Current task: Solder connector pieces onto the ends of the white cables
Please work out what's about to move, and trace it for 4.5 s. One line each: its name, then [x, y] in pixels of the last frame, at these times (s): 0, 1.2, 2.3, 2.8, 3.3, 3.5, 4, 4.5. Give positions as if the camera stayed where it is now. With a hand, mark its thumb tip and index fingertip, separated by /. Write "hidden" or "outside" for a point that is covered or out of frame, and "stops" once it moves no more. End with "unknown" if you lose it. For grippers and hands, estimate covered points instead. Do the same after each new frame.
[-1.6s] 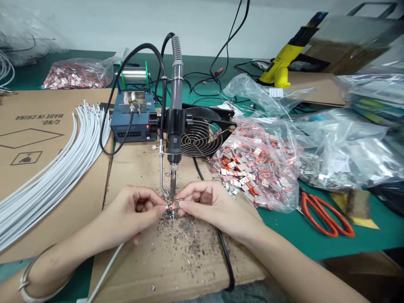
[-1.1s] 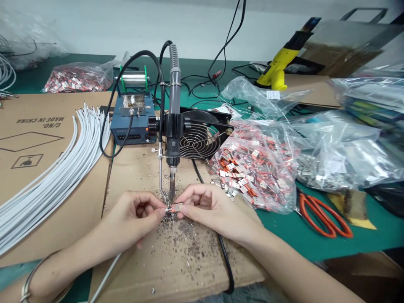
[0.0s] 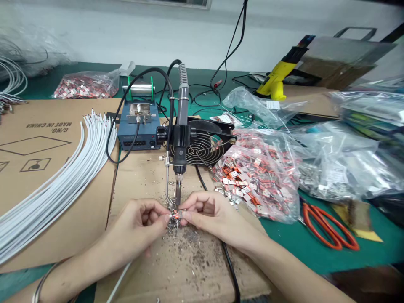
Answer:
white cable: hidden hidden hidden [6, 189] hidden outside outside outside
left hand: [174, 219]/[172, 225] [177, 219]/[172, 225] outside outside/[5, 216] unknown

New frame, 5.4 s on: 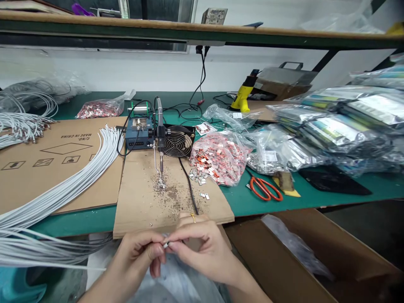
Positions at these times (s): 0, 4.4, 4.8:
white cable: [165, 245] [135, 206] [125, 206]
left hand: [169, 242]/[164, 266] [154, 192]/[143, 203] [161, 181]/[158, 189]
right hand: [169, 243]/[162, 247] [204, 157]/[204, 162] [186, 167]/[183, 172]

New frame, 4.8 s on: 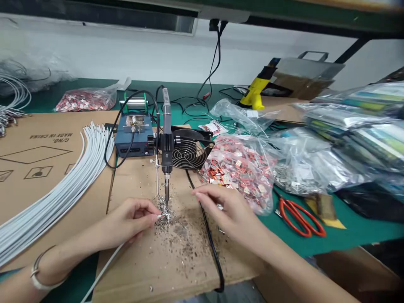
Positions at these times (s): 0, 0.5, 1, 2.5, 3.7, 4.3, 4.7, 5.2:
white cable: [106, 267] [111, 260] [112, 259] [118, 251] [114, 255] [112, 258] [118, 254] [125, 250]
small red and silver connector: [194, 193] [171, 206] [171, 206] [171, 205] [172, 205] [170, 206] [171, 207] [169, 211]
left hand: [163, 216]/[158, 222] [163, 213]/[168, 215] [164, 212]/[166, 215] [165, 209]/[165, 216] [165, 209]/[166, 219] [164, 209]/[164, 218] [166, 209]/[165, 219] [148, 199]/[149, 200]
right hand: [200, 194]/[195, 198] [167, 208]/[169, 206] [168, 211]/[170, 206] [172, 205]/[171, 203] [170, 205]/[171, 204] [169, 205]/[168, 203] [171, 207]/[172, 205] [165, 212]/[168, 210]

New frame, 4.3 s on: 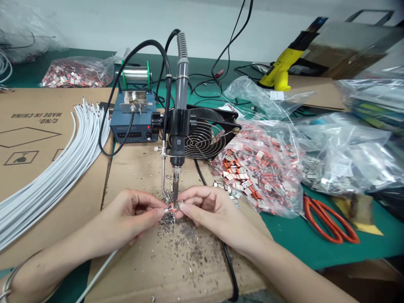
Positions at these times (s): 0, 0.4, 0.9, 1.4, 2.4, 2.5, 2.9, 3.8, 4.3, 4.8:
white cable: [102, 269] [110, 265] [119, 260] [116, 268] [115, 270] [115, 270] [114, 273] [113, 272] [114, 273] [156, 223]
small red and silver connector: [177, 206] [178, 208] [175, 211] stops
left hand: [169, 209]/[168, 216] [172, 209]/[169, 218] [148, 196]/[149, 195] [118, 137]/[120, 117] [131, 137]/[128, 118] [131, 136]/[128, 118] [131, 135]/[128, 119] [130, 136]/[128, 118] [128, 133]/[127, 116] [165, 230]/[167, 225]
right hand: [175, 205]/[174, 202] [177, 208]/[178, 205] [170, 214]/[173, 209] [168, 217]/[171, 210] [170, 219]/[173, 211] [170, 219]/[172, 211] [169, 218]/[172, 209] [169, 218]/[172, 209] [169, 215]/[170, 208] [173, 214]/[173, 210]

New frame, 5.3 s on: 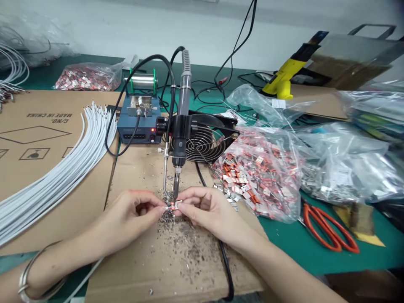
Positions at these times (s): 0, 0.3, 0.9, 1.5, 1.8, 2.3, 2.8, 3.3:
white cable: [88, 275] [87, 275] [91, 275] [92, 276] [92, 278] [167, 210] stops

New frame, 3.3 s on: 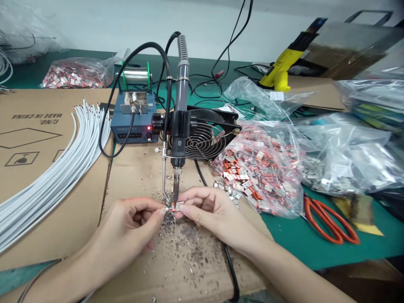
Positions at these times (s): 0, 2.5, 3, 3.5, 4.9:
white cable: hidden outside [49, 260] outside outside
left hand: [166, 210]/[169, 214] outside/[3, 194] unknown

